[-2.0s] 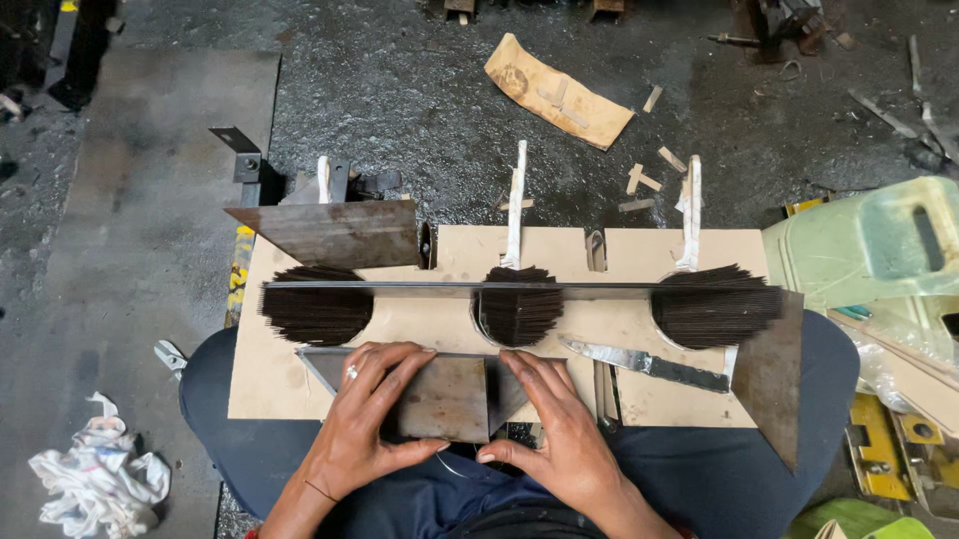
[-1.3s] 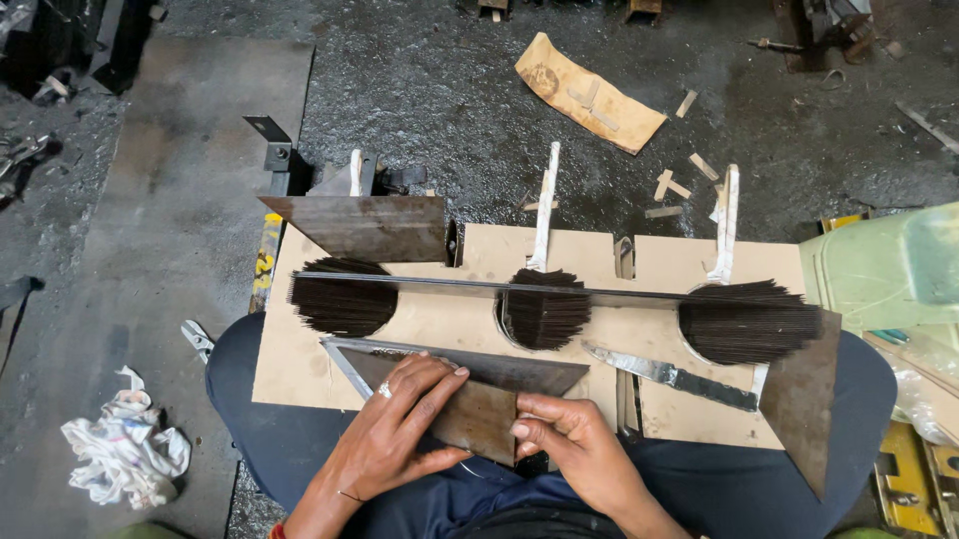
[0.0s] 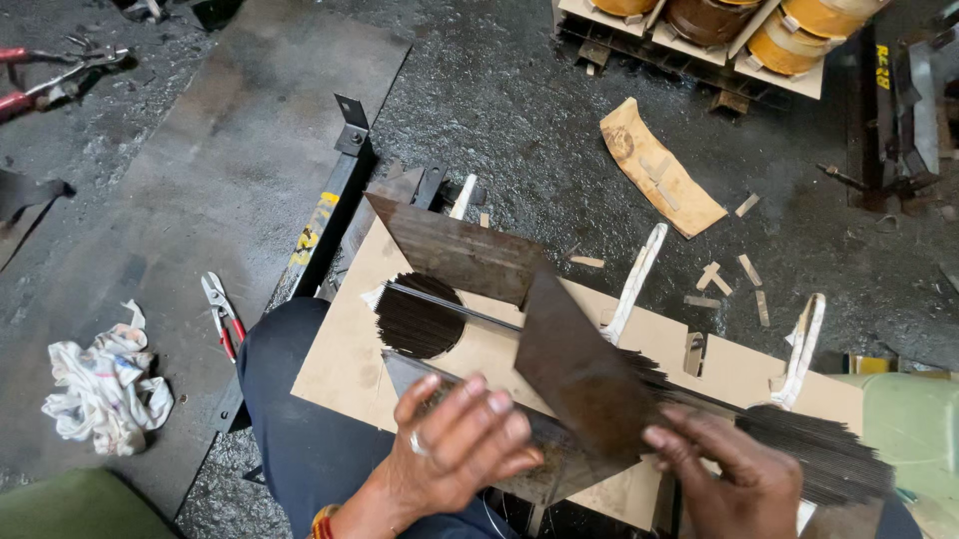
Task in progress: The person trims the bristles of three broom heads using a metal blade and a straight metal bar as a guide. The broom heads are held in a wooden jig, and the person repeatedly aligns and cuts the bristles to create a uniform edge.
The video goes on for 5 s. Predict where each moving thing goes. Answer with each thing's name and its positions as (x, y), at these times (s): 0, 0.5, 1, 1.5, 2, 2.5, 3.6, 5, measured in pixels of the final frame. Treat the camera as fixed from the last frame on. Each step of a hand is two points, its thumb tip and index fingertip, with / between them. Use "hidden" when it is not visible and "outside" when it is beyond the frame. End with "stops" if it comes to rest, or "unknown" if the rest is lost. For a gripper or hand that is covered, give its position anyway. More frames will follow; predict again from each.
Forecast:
brown angled steel sheet: (584, 374) (632, 269) (566, 268) (492, 305) (492, 322) (489, 318) (495, 323) hidden
left hand: (552, 452)/(534, 398) (495, 384)/(515, 335) (497, 378)/(515, 334) (484, 392)/(509, 343) (418, 312)/(432, 279) (414, 314)/(421, 287) (418, 310)/(430, 294) (514, 528)/(543, 409)
right hand: (656, 431)/(659, 411) (654, 348)/(667, 330) (618, 337)/(624, 321) (599, 352)/(596, 334) (599, 358)/(586, 337) (595, 359)/(586, 343) (571, 375)/(569, 349) (629, 494)/(617, 456)

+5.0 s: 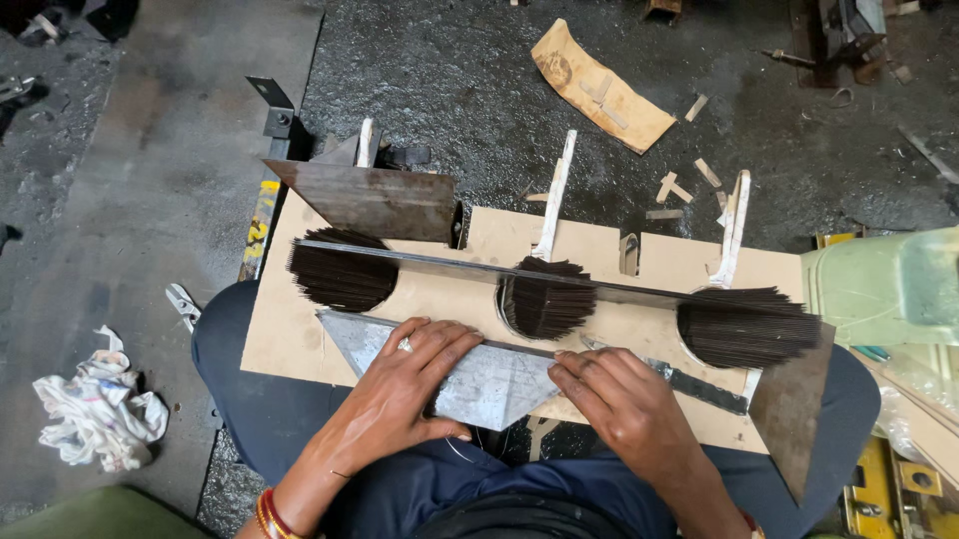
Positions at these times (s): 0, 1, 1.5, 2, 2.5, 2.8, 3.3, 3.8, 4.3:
angled steel sheet: (487, 382) (513, 395) (515, 306) (233, 291) (243, 303) (305, 301) (342, 288) (629, 215) (710, 268)
knife with taped handle: (685, 382) (685, 382) (663, 378) (710, 360) (687, 267) (660, 314) (650, 320) (637, 372) (630, 349)
left hand: (469, 446)/(476, 332) (400, 384)/(414, 358) (358, 330)/(350, 317) (233, 388)/(226, 390) (238, 395)/(232, 399) (264, 399)/(257, 398) (274, 375)/(255, 374) (425, 286)/(423, 268) (549, 275)/(553, 262)
right hand: (573, 394)/(554, 361) (625, 431)/(633, 415) (690, 428)/(694, 403) (808, 366)/(821, 331) (739, 280)/(759, 256) (707, 352)/(731, 358) (682, 346)/(698, 339) (690, 407)/(662, 387) (655, 349)/(667, 354)

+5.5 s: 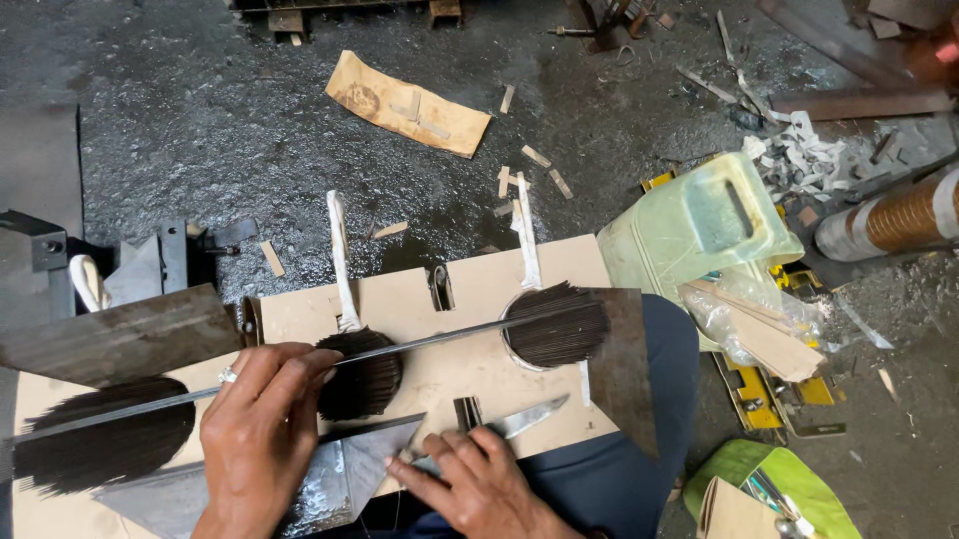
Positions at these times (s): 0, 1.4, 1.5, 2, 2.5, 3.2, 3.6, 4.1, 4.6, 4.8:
angled steel sheet: (457, 334) (468, 333) (471, 331) (473, 332) (485, 325) (489, 320) (473, 331) (433, 336) (421, 303) (404, 324)
left hand: (322, 374)/(330, 353) (368, 379)/(378, 351) (367, 378)/(379, 349) (366, 389)/(383, 348) (395, 393)/(377, 356) (389, 384)/(377, 361) (386, 384)/(382, 351) (317, 416)/(304, 374) (427, 422)/(428, 361) (457, 486)/(461, 459)
right hand: (432, 480)/(395, 454) (581, 315)/(570, 304) (581, 316)/(569, 305) (580, 318)/(572, 307) (609, 294)/(609, 292) (614, 290)/(610, 283) (585, 318)/(575, 310) (609, 345)/(601, 335) (506, 485)/(499, 455) (620, 387)/(603, 365)

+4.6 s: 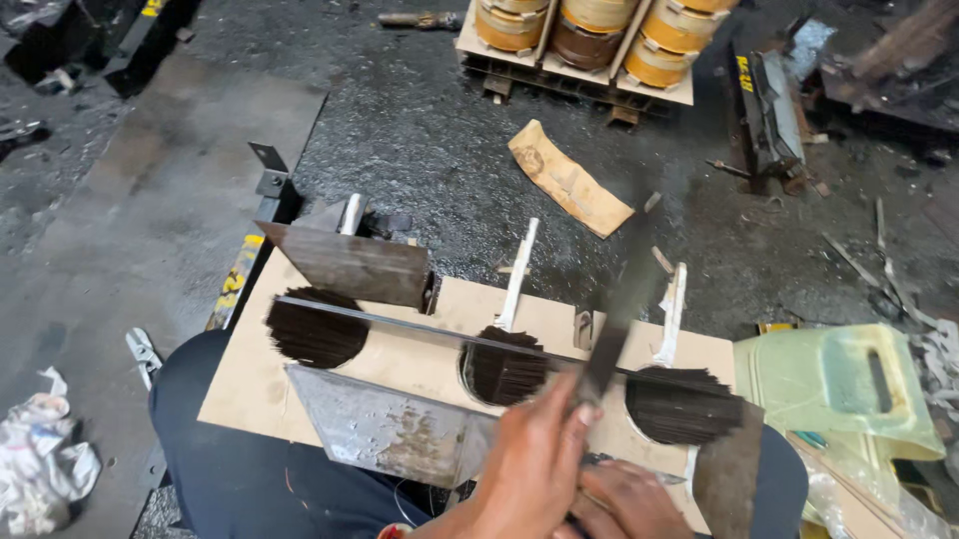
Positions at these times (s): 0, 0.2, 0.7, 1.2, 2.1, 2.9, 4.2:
angled steel sheet: (617, 322) (597, 333) (546, 359) (574, 370) (562, 365) (574, 367) (573, 366)
left hand: (588, 418)/(599, 371) (584, 488)/(587, 469) (455, 344)/(455, 323) (466, 336)/(462, 318) (456, 344)/(464, 326) (465, 344)/(475, 331) (456, 340)/(468, 326)
right hand: (577, 531)/(580, 500) (704, 497)/(691, 468) (657, 395)/(664, 355) (712, 424)/(681, 366) (693, 422)/(677, 384) (697, 419)/(671, 360) (714, 400)/(691, 368)

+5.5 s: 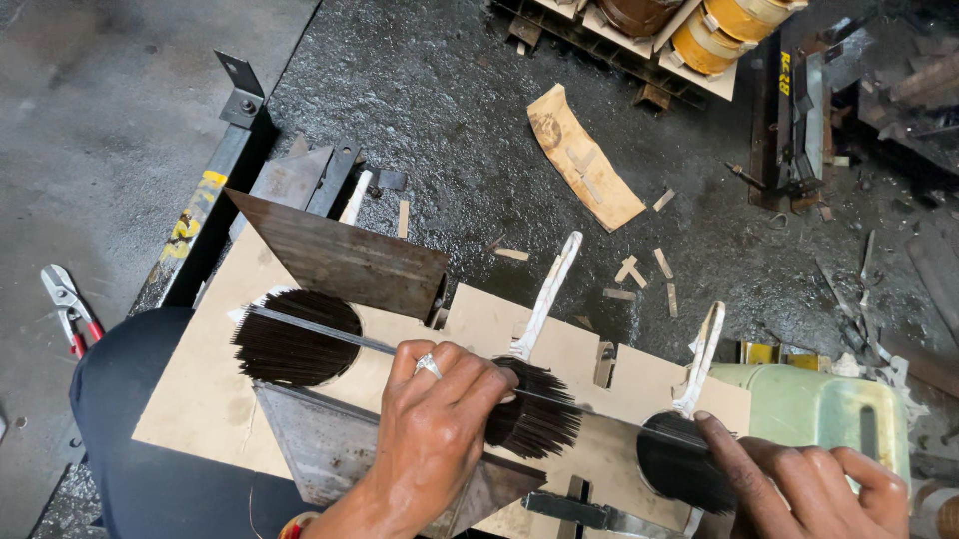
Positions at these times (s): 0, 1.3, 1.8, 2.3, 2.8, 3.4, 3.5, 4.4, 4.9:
angled steel sheet: (607, 427) (605, 424) (596, 413) (608, 422) (639, 434) (641, 433) (640, 432) (639, 433) (699, 457)
left hand: (482, 397)/(506, 383) (499, 413)/(519, 378) (508, 405)/(518, 374) (501, 413)/(530, 387) (510, 402)/(535, 394) (516, 405)/(544, 397) (514, 403)/(541, 395) (512, 400)/(542, 394) (632, 473)/(671, 443)
right hand: (751, 473)/(722, 428) (699, 470)/(692, 422) (684, 476)/(684, 436) (702, 463)/(692, 418) (758, 476)/(754, 463) (762, 483)/(755, 469) (759, 487)/(754, 469) (758, 486)/(751, 470) outside/(695, 524)

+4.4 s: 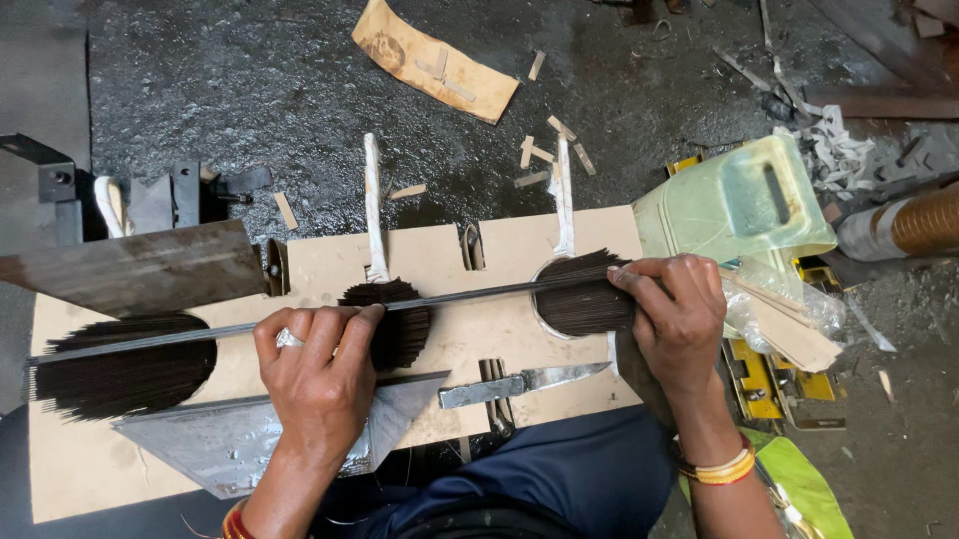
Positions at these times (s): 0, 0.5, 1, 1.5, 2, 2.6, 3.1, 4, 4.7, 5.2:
angled steel sheet: (487, 293) (532, 287) hidden hidden hidden hidden hidden hidden hidden hidden
knife with taped handle: (521, 385) (521, 385) (554, 386) (783, 299) (721, 264) (670, 252) (693, 333) (681, 331) (753, 294) (612, 364)
left hand: (355, 323)/(374, 303) (479, 332)/(496, 287) (529, 298)/(540, 281) (564, 297)/(581, 268) (559, 294)/(574, 277) (562, 289)/(575, 277) (565, 294)/(576, 282) (568, 292)/(588, 275) (573, 302)/(587, 281) (546, 344)/(568, 285)
right hand: (633, 286)/(617, 275) (583, 372)/(585, 347) (590, 404)/(581, 385) (740, 303)/(775, 292) (691, 270)/(701, 261) (659, 267)/(664, 248) (686, 318)/(679, 310) (645, 336)/(671, 319) (724, 297)/(742, 282) (548, 385)/(536, 359)

